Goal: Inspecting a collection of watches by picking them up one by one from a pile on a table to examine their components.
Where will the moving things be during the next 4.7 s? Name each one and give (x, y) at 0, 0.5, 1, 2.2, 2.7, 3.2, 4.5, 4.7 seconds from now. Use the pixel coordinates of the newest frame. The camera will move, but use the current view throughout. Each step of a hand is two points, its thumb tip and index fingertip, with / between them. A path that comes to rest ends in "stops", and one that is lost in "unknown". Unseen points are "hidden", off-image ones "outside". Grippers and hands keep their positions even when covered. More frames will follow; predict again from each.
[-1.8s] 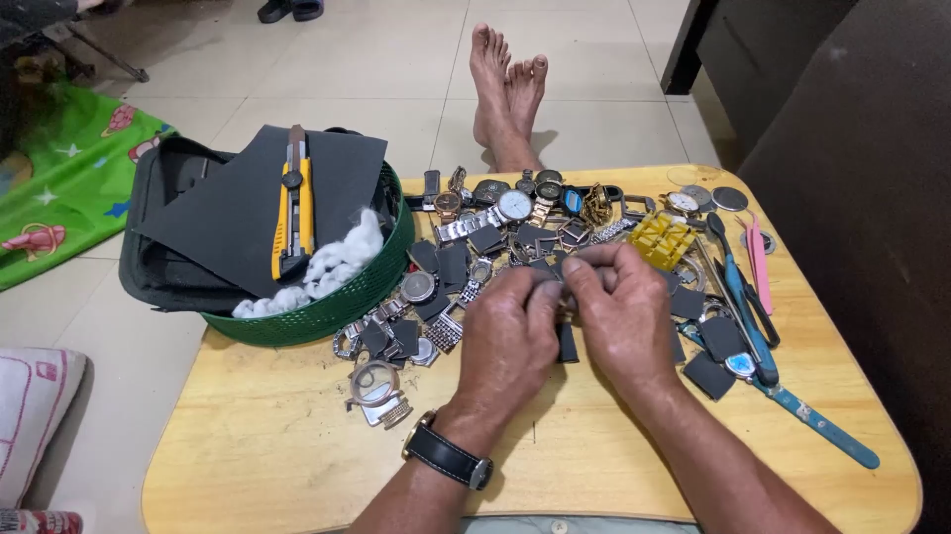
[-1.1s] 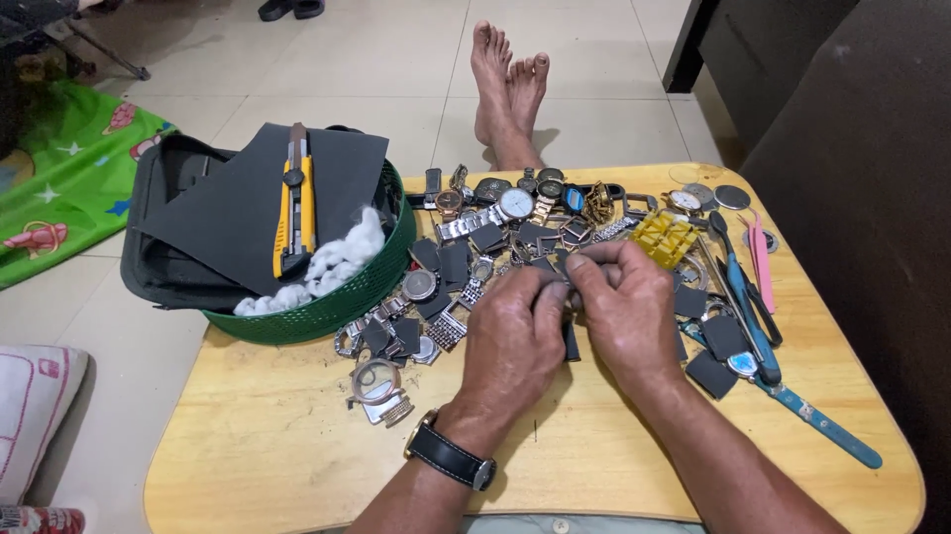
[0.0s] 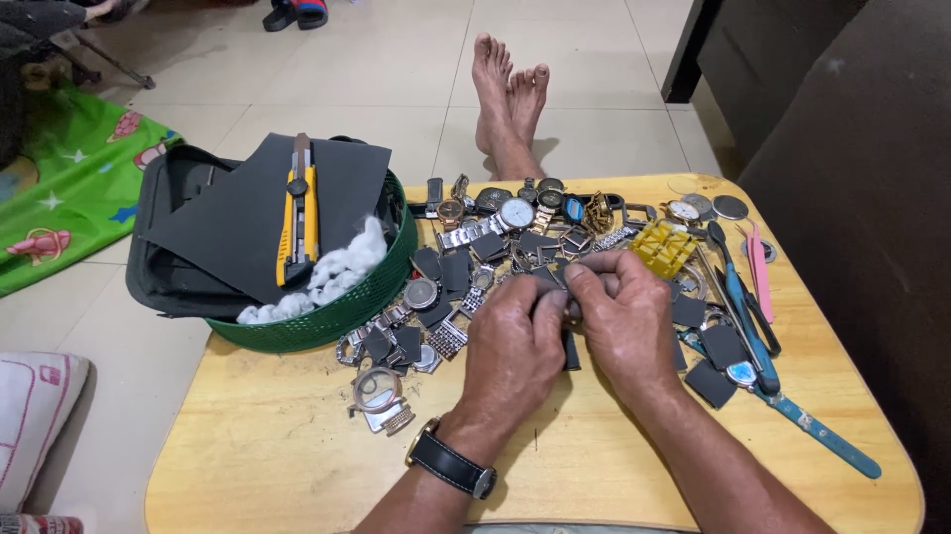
metal watch case: (571, 310) (569, 310) (564, 308) (555, 299) (561, 307) (560, 302) stops
left hand: (549, 293)/(561, 299) (547, 291)/(557, 297) (544, 290)/(556, 294) (535, 288)/(548, 291) (543, 292)/(556, 294) (539, 285)/(554, 290) (530, 283)/(547, 290) (529, 288)/(552, 291)

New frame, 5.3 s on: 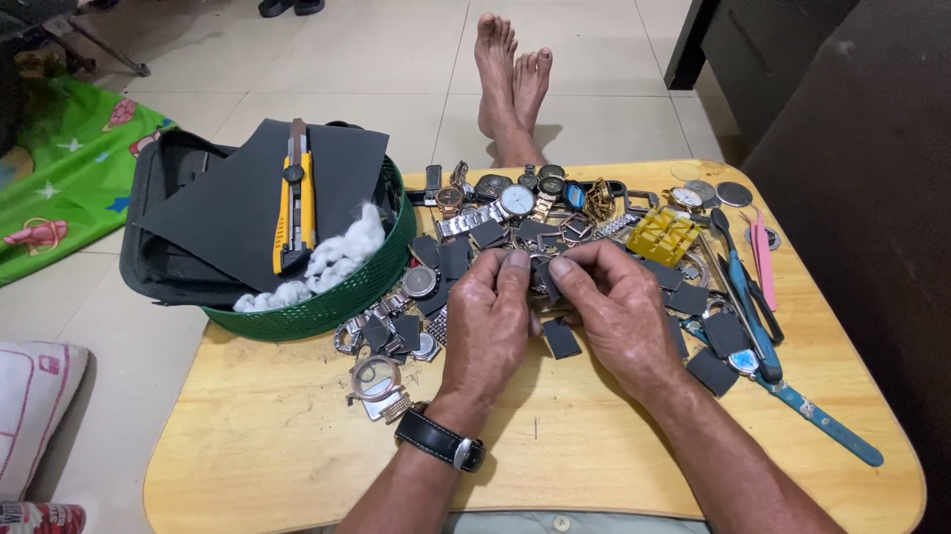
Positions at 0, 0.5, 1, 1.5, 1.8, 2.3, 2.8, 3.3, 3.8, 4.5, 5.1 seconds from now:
metal watch case: (541, 285) (554, 281) (555, 285) (561, 298) (562, 291) (560, 282) (552, 292) (566, 291) stops
small folded sandpaper piece: (550, 276) (577, 271) (575, 278) (558, 260) (562, 260) (566, 257) (558, 272) (579, 264) (565, 257) stops
left hand: (515, 256)/(539, 276) (532, 268)/(541, 277) (542, 271)/(540, 250) (542, 276)/(553, 277) (547, 280)/(552, 275) (559, 287)/(567, 280) (532, 276)/(541, 274) (539, 276)/(545, 271) (545, 282)/(554, 276) (538, 287)/(558, 265) (536, 284)/(555, 277)
right hand: (554, 268)/(552, 266) (583, 256)/(585, 241) (584, 253)/(590, 246) (568, 261)/(571, 253) (572, 261)/(577, 245) (579, 254)/(582, 239) (571, 262)/(573, 239) (587, 259)/(591, 237) (585, 256)/(590, 243) (569, 259)/(572, 244) (580, 253)/(585, 243)

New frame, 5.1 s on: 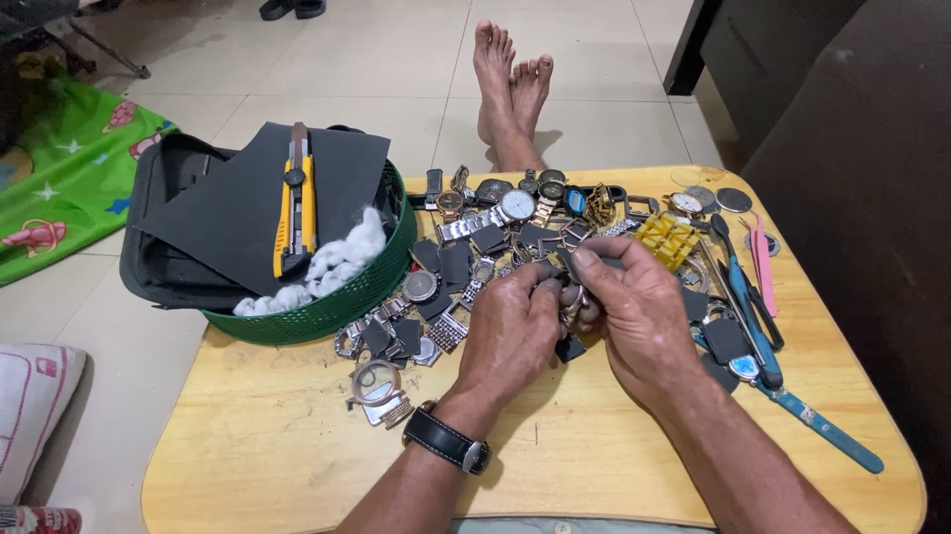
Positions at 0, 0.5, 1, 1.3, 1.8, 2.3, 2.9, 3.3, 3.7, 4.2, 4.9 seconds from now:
metal watch case: (571, 295) (574, 300) (568, 300) (560, 288) (562, 291) (560, 290) (543, 284) (557, 298) (562, 300) (547, 290) (561, 292)
small folded sandpaper piece: (566, 263) (564, 262) (560, 263) (558, 262) (562, 269) (557, 263) (556, 281) (555, 279) (554, 268) (562, 284) (557, 265)
left hand: (539, 287)/(558, 280) (545, 289)/(566, 274) (547, 285)/(556, 279) (544, 278)/(549, 271) (550, 291)/(555, 281) (539, 275)/(550, 278) (515, 267)/(536, 278) (538, 276)/(554, 287) (545, 278)/(563, 283) (528, 272)/(543, 276) (539, 281)/(551, 279)
right hand: (583, 257)/(588, 246) (580, 258)/(577, 244) (575, 263)/(577, 250) (575, 260)/(573, 257) (573, 262)/(575, 251) (572, 259)/(572, 252) (568, 265)/(565, 248) (566, 262)/(570, 257) (566, 258)/(565, 258) (570, 265)/(572, 248) (570, 255)/(573, 251)

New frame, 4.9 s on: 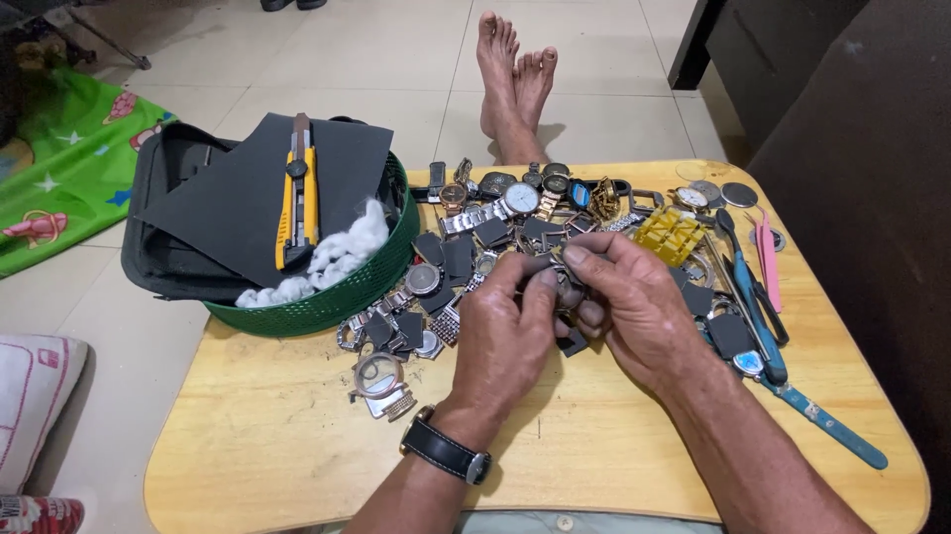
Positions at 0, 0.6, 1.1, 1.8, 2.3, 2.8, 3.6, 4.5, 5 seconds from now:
metal watch case: (565, 288) (555, 286) (554, 286) (549, 277) (546, 275) (542, 273) (540, 278) (546, 289) (550, 290)
left hand: (543, 276)/(555, 274) (534, 273)/(544, 270) (531, 274)/(541, 253) (525, 270)/(527, 252) (525, 267)/(531, 258) (517, 263)/(525, 256) (514, 262)/(517, 262) (520, 268)/(532, 269) (521, 268)/(534, 258)
right hand: (575, 250)/(577, 246) (572, 253)/(577, 242) (577, 250)/(582, 240) (580, 249)/(587, 240) (581, 257)/(579, 240) (570, 260)/(564, 242) (561, 266)/(565, 245) (557, 268)/(569, 257) (569, 267)/(580, 251)

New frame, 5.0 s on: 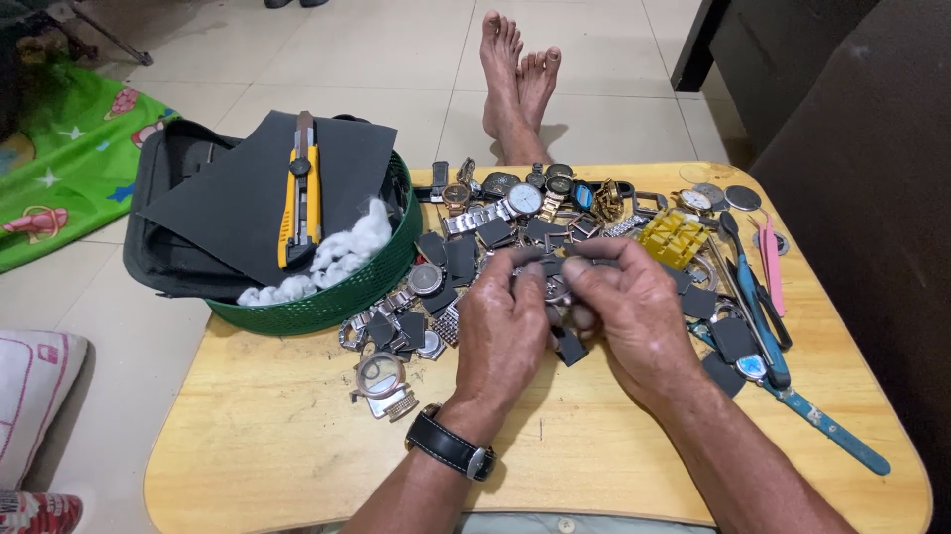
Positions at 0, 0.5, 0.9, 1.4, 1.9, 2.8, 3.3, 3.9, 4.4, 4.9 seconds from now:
left hand: (526, 268)/(539, 258) (522, 270)/(536, 270) (538, 269)/(555, 269) (545, 268)/(550, 272) (541, 272)/(544, 274) (531, 265)/(538, 270) (531, 265)/(537, 272) (535, 267)/(541, 271) (541, 270)/(551, 274) (536, 270)/(550, 274)
right hand: (574, 268)/(585, 252) (578, 268)/(583, 253) (573, 267)/(582, 255) (579, 271)/(575, 263) (570, 278)/(565, 258) (567, 274)/(574, 259) (570, 264)/(571, 257) (564, 273)/(569, 255) (573, 264)/(571, 249) (582, 261)/(583, 257)

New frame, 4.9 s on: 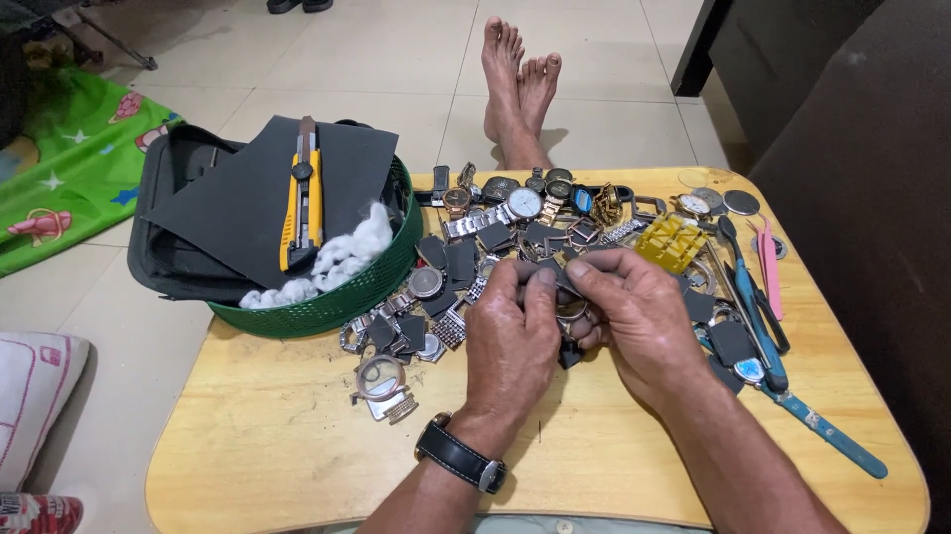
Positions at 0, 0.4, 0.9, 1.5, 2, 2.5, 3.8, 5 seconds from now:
metal watch case: (568, 304) (575, 305) (566, 296) (558, 297) (559, 293) (554, 292) (565, 304) (556, 288)
small folded sandpaper piece: (563, 268) (568, 268) (570, 265) (571, 298) (569, 299) (562, 305) (564, 270) (556, 307)
left hand: (539, 276)/(552, 280) (547, 279)/(562, 279) (533, 275)/(551, 269) (528, 276)/(541, 274) (532, 277)/(543, 277) (530, 272)/(537, 275) (537, 278)/(549, 280) (533, 279)/(535, 267)
right hand: (584, 266)/(585, 262) (587, 269)/(584, 258) (584, 268)/(588, 261) (576, 286)/(575, 260) (572, 284)/(570, 267) (560, 289)/(572, 266) (563, 284)/(570, 263) (554, 292)/(572, 264)

